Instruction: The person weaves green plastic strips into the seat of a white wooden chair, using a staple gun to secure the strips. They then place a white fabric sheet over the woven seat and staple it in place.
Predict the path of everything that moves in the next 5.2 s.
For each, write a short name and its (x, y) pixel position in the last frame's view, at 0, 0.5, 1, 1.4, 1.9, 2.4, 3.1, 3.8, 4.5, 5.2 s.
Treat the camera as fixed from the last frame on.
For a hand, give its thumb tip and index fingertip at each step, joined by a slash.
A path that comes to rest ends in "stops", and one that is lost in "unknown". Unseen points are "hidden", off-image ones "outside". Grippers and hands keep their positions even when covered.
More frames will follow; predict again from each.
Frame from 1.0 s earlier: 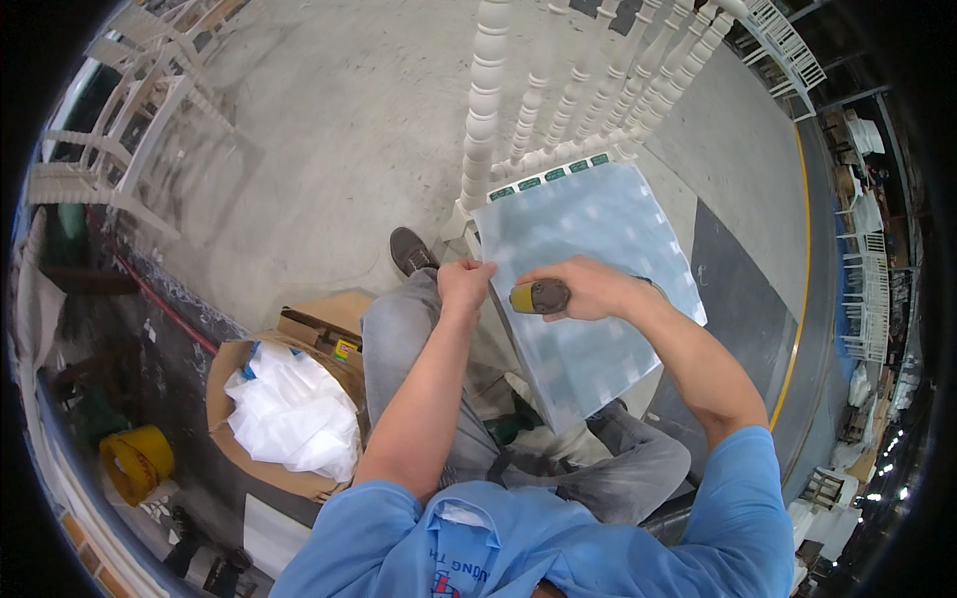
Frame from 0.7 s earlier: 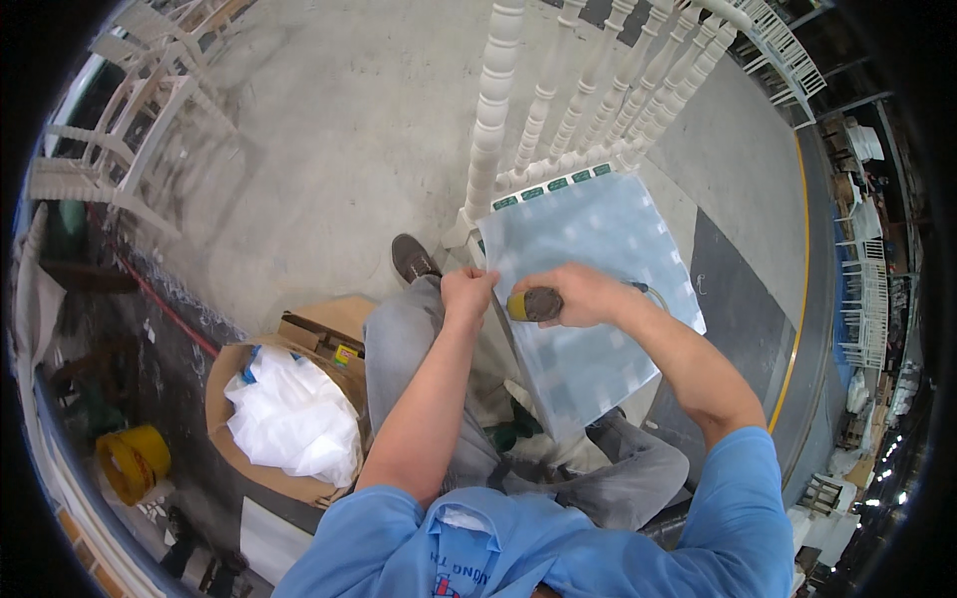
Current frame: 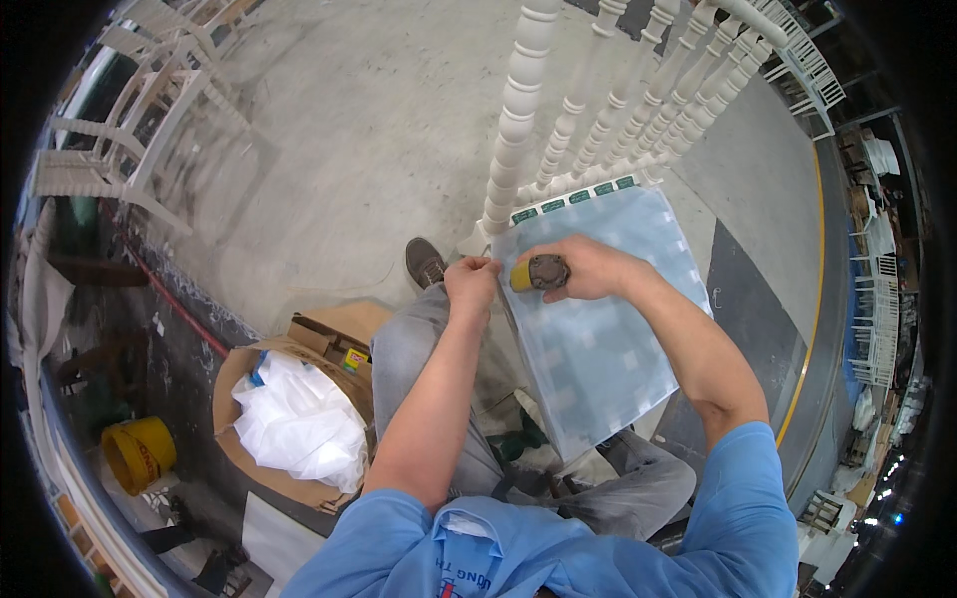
yellow and gray pneumatic staple gun: (544, 274) (554, 265) (613, 269) (609, 256) (609, 256) (616, 271) (556, 247) (600, 250) outside (650, 593)
left hand: (499, 259)/(495, 263) (495, 259)/(491, 261) (497, 252)/(495, 259) (497, 253)/(499, 261) (497, 256)/(491, 259) (494, 252)/(488, 255) (494, 243)/(478, 242) (479, 237)/(496, 238) (557, 271)/(548, 259) (605, 357)/(598, 328)
right hand: (550, 302)/(518, 264) (554, 298)/(543, 271) (624, 260)/(629, 247) (519, 258)/(506, 251) (516, 243)/(517, 239) (612, 260)/(625, 249) (549, 274)/(538, 239) (593, 283)/(595, 251) outside (638, 593)/outside

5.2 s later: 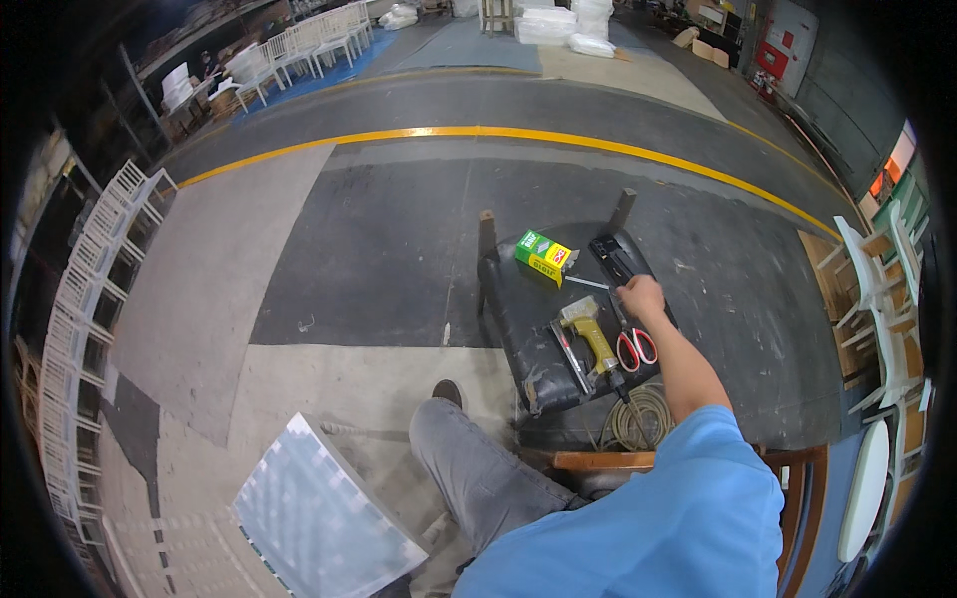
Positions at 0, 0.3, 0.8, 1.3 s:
black plastic cover: (628, 272) (628, 262) (360, 433) outside
left hand: (348, 533)/(338, 532) (349, 578)/(331, 576) (368, 503)/(296, 472) unknown
right hand: (610, 300)/(625, 290) (627, 269)/(640, 255) (401, 368)/(382, 386) outside/(156, 448)

